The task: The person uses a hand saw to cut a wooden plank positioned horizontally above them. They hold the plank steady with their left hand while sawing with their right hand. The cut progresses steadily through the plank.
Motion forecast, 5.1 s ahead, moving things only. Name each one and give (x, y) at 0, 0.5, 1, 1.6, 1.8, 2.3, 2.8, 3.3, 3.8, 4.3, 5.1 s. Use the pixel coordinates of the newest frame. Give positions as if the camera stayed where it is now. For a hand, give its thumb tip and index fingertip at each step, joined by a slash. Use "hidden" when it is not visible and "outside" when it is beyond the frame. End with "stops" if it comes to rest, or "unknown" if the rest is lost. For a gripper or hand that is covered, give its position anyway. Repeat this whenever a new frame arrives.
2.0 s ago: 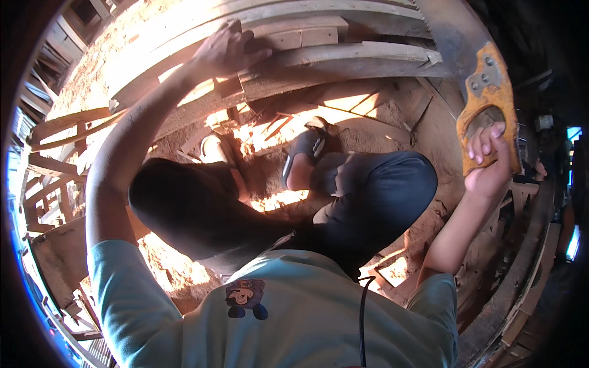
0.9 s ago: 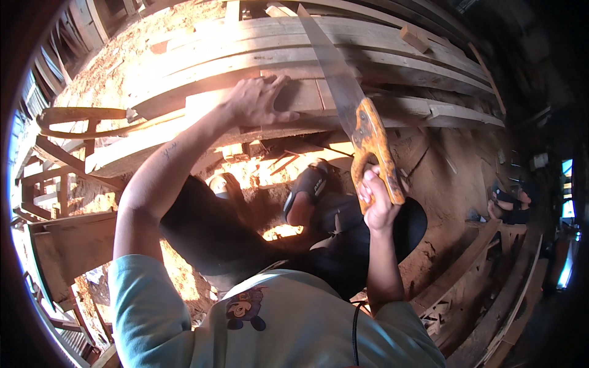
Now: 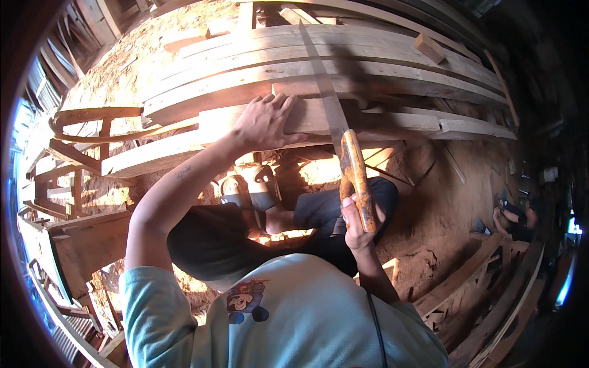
hand saw with orange handle: (341, 129) (349, 132) (345, 132) (342, 132) (347, 132) (344, 130) (351, 137) (354, 134) (353, 128) (347, 113) (350, 148)
left hand: (305, 138)/(291, 94) (309, 138)/(295, 95) (318, 136)/(303, 98) (316, 134)/(300, 96) (317, 130)/(298, 93) (322, 131)/(301, 96) (322, 132)/(306, 97) (323, 127)/(301, 95) (322, 129)/(301, 95) (326, 134)/(305, 97) (313, 118)/(294, 82)
right hand: (346, 200)/(346, 200) (350, 200)/(349, 197) (350, 202)/(350, 200) (348, 199)/(347, 202) (353, 204)/(351, 205) (348, 197)/(348, 198) (356, 214)/(357, 213) (363, 210)/(364, 208) (358, 205)/(361, 200) (351, 172)/(355, 173) (351, 225)/(353, 225)

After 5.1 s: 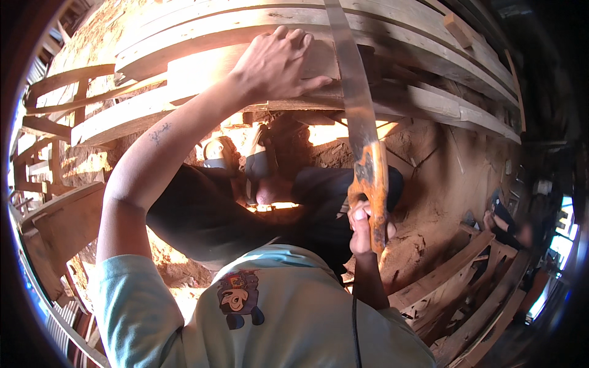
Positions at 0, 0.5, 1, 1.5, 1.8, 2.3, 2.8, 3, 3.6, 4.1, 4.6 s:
hand saw with orange handle: (362, 121) (353, 126) (353, 117) (352, 111) (351, 124) (353, 117) (356, 101) (359, 120) (358, 120) (358, 128) (351, 129)
left hand: (324, 79)/(304, 35) (325, 83)/(308, 36) (325, 85)/(307, 40) (325, 84)/(309, 38) (324, 85)/(308, 39) (324, 83)/(301, 47) (329, 85)/(295, 55) (329, 85)/(312, 42) (321, 77)/(296, 42) (322, 87)/(309, 43) (317, 88)/(304, 44)
right hand: (353, 211)/(356, 212) (337, 208)/(338, 207) (337, 200)/(340, 195) (327, 190)/(331, 192) (325, 209)/(328, 210) (331, 198)/(335, 195) (335, 176)/(339, 175) (333, 196)/(333, 198) (340, 199)/(343, 196) (344, 213)/(344, 213) (339, 207)/(341, 208)

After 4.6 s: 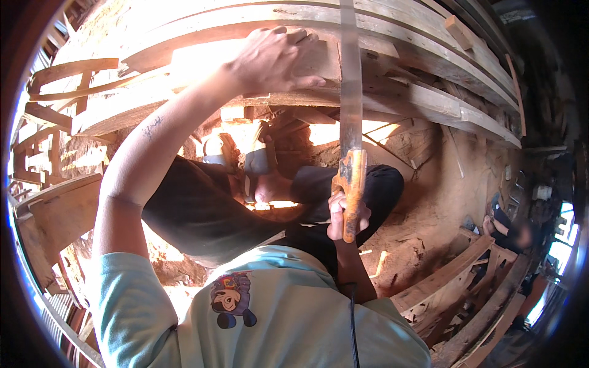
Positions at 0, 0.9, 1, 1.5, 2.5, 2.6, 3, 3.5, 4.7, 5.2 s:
hand saw with orange handle: (352, 124) (366, 125) (363, 136) (353, 129) (370, 126) (369, 94) (368, 114) (372, 118) (372, 115) (366, 84)
short wooden plank: (271, 61) (271, 69) (271, 67) (265, 64) (269, 66) (272, 75) (267, 65) (276, 70) (276, 68) (276, 64)
left hand: (318, 82)/(305, 39) (325, 86)/(308, 42) (323, 83)/(303, 42) (315, 79)/(300, 35) (325, 87)/(304, 40) (325, 94)/(305, 47) (323, 77)/(298, 39) (325, 95)/(311, 42) (326, 89)/(301, 48) (320, 90)/(303, 44)
right hand: (338, 204)/(340, 204) (347, 210)/(350, 203) (346, 220)/(351, 217) (341, 212)/(344, 209) (360, 209)/(362, 205) (361, 174)/(362, 170) (360, 197)/(361, 194) (352, 205)/(354, 203) (355, 202)/(357, 199) (356, 170)/(356, 167)

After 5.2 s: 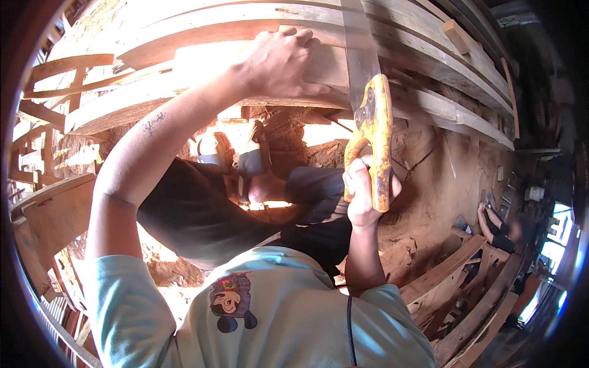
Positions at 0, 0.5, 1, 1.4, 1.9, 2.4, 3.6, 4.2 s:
hand saw with orange handle: (367, 87) (364, 92) (374, 134) (369, 119) (373, 120) (370, 111) (385, 117) (380, 97)
left hand: (321, 92)/(304, 45) (321, 87)/(304, 41) (332, 99)/(321, 43) (333, 94)/(317, 43) (339, 95)/(319, 46) (335, 92)/(320, 41) (335, 87)/(312, 40) (336, 93)/(313, 41)
right hand: (354, 173)/(354, 170) (351, 172)/(354, 170) (354, 227)/(357, 225) (358, 206)/(360, 206) (354, 207)/(357, 204) (351, 198)/(353, 197) (383, 204)/(383, 210) (366, 182)/(368, 183)

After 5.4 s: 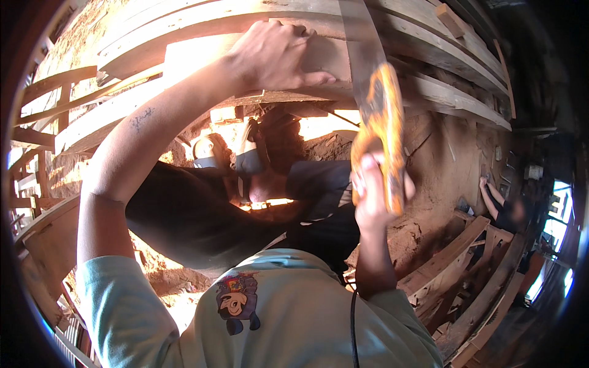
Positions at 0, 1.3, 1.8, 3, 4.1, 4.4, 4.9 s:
hand saw with orange handle: (374, 83) (378, 90) (373, 82) (379, 90) (361, 95) (364, 87) (358, 103)
left hand: (329, 81)/(302, 31) (332, 85)/(291, 45) (328, 80)/(302, 32) (330, 78)/(299, 36) (319, 71)/(295, 29) (317, 74)/(295, 35) (315, 78)/(305, 29)
right hand: (362, 170)/(364, 168) (365, 174)/(366, 171) (367, 173)/(369, 175) (368, 174)/(372, 174) (351, 185)/(355, 188) (359, 176)/(361, 176) (349, 204)/(352, 202)

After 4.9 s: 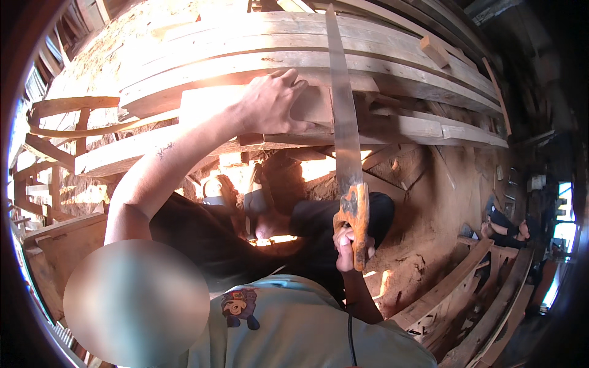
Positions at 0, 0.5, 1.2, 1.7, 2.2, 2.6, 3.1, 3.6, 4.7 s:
hand saw with orange handle: (348, 147) (351, 156) (353, 155) (350, 166) (355, 163) (361, 177) (361, 171) (364, 162) (349, 112)
right hand: (343, 239)/(346, 237) (355, 240)/(354, 239) (353, 239)/(356, 237) (341, 245)/(343, 245) (352, 242)/(355, 237) (356, 261)/(357, 261) (348, 255)/(349, 252) (353, 245)/(353, 243) (360, 178)/(359, 181)

